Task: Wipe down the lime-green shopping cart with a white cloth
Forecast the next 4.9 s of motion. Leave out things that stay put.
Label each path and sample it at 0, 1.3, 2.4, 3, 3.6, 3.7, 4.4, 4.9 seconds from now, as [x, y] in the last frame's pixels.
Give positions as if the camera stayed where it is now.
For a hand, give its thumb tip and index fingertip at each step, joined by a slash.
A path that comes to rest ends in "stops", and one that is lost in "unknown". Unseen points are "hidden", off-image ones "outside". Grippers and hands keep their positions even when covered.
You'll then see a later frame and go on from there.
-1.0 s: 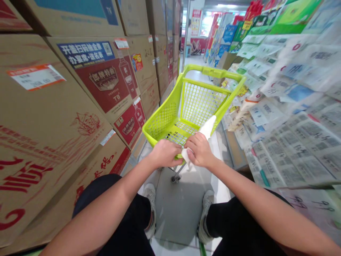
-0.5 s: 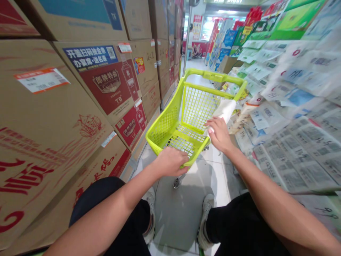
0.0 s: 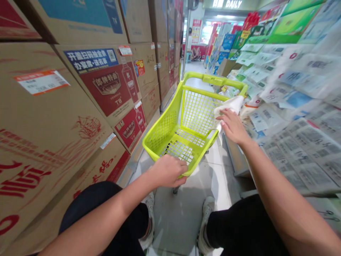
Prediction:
lime-green shopping cart: [190, 125] [188, 127] [186, 121] [182, 121] [190, 122] [191, 122] [195, 124] [197, 123]
white cloth: [229, 110] [234, 105] [220, 118] [216, 120] [221, 125] [238, 116] [247, 116] [250, 118]
left hand: [184, 177]/[179, 174] [185, 184]/[178, 181] [183, 173]/[177, 170] [175, 171]/[170, 169] [158, 154]/[151, 153] [154, 150]/[149, 149] [162, 137]/[158, 136] [159, 136]/[157, 136]
right hand: [221, 123]/[215, 120] [230, 110]/[228, 101] [206, 131]/[209, 137] [203, 132]/[204, 136] [203, 130]/[204, 131] [217, 122]/[217, 123] [224, 128]/[229, 115] [227, 130]/[225, 114]

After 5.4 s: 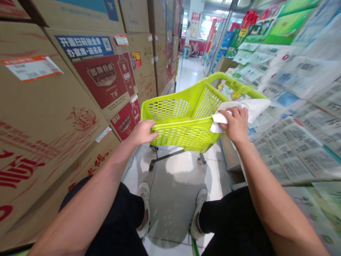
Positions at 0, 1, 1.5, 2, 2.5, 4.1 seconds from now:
lime-green shopping cart: [193, 118] [193, 118] [184, 113] [180, 105] [180, 105] [174, 107]
white cloth: [241, 112] [248, 113] [215, 140] [185, 133] [201, 121] [196, 119]
left hand: [157, 132]/[154, 131] [151, 116]/[151, 124] [176, 116]/[174, 112] [157, 112]/[154, 112] [164, 109]/[164, 100] [149, 112]/[150, 129]
right hand: [220, 123]/[220, 111] [244, 113]/[242, 112] [243, 124]/[232, 112] [228, 115]/[221, 112] [231, 85]/[236, 67] [162, 131]/[166, 123]

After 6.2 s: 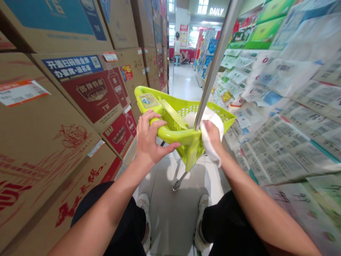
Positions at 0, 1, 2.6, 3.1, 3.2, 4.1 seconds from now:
lime-green shopping cart: [186, 128] [181, 129] [174, 127] [163, 118] [162, 119] [182, 121]
white cloth: hidden [203, 138] [214, 135] [180, 152] [173, 155] [158, 145]
left hand: [180, 144]/[166, 125] [144, 136]/[139, 119] [124, 117]/[116, 109] [171, 137]/[158, 123] [167, 135]/[155, 122] [154, 124]/[149, 127]

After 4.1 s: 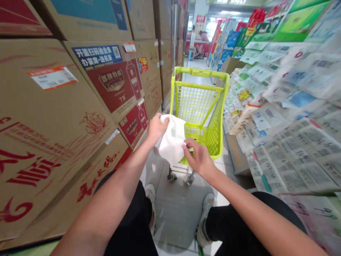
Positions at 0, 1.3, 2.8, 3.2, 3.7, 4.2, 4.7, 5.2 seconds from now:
lime-green shopping cart: [197, 117] [208, 121] [237, 134] [239, 134] [239, 133] [235, 132] [226, 132] [231, 133]
white cloth: [172, 139] [199, 158] [259, 197] [258, 201] [257, 193] [254, 195] [249, 191] [254, 203]
left hand: [168, 118]/[164, 121] [181, 132]/[182, 121] [207, 145]/[206, 125] [206, 148]/[203, 127] [207, 147]/[203, 126] [201, 144]/[198, 125] [192, 139]/[193, 121] unknown
right hand: [183, 147]/[182, 147] [197, 159]/[201, 156] [228, 174]/[231, 169] [222, 177]/[221, 168] [217, 172]/[220, 169] [216, 175]/[219, 170] [216, 173]/[217, 170] [211, 175]/[213, 171]

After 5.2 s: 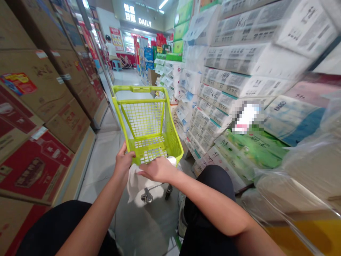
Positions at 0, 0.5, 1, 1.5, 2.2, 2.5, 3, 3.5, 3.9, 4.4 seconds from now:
white cloth: [147, 178] [150, 172] [144, 175] [138, 179] [134, 179] [136, 176] [137, 180] [141, 183] [141, 183] [117, 184]
right hand: [137, 174]/[144, 169] [143, 171]/[153, 165] [140, 173]/[149, 167] [133, 179]/[143, 172] [132, 174]/[140, 170] [138, 171]/[146, 169] [132, 178]/[142, 174] [142, 167]/[148, 160] [153, 163]/[162, 162] [137, 166]/[140, 162]

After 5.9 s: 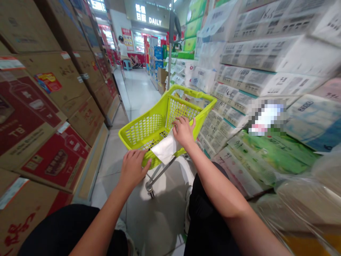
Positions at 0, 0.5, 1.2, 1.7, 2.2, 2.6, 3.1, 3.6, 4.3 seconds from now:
lime-green shopping cart: [165, 129] [166, 131] [166, 132] [165, 133] [163, 132] [161, 134] [161, 134] [159, 134] [158, 134]
white cloth: [167, 148] [181, 143] [177, 148] [175, 150] [177, 144] [185, 135] [180, 141] [167, 148] [186, 128]
left hand: [150, 159]/[149, 152] [151, 162]/[149, 162] [152, 165]/[149, 165] [151, 167]/[147, 154] [148, 166]/[143, 163] [151, 168]/[141, 166] [149, 171]/[140, 168] [147, 171]/[137, 169] [146, 171]/[136, 170]
right hand: [175, 127]/[171, 125] [168, 138]/[172, 140] [162, 152]/[162, 151] [160, 155]/[165, 153] [165, 147]/[167, 147] [177, 133]/[178, 138] [174, 137]/[175, 140] [165, 150]/[165, 145] [183, 128]/[183, 124]

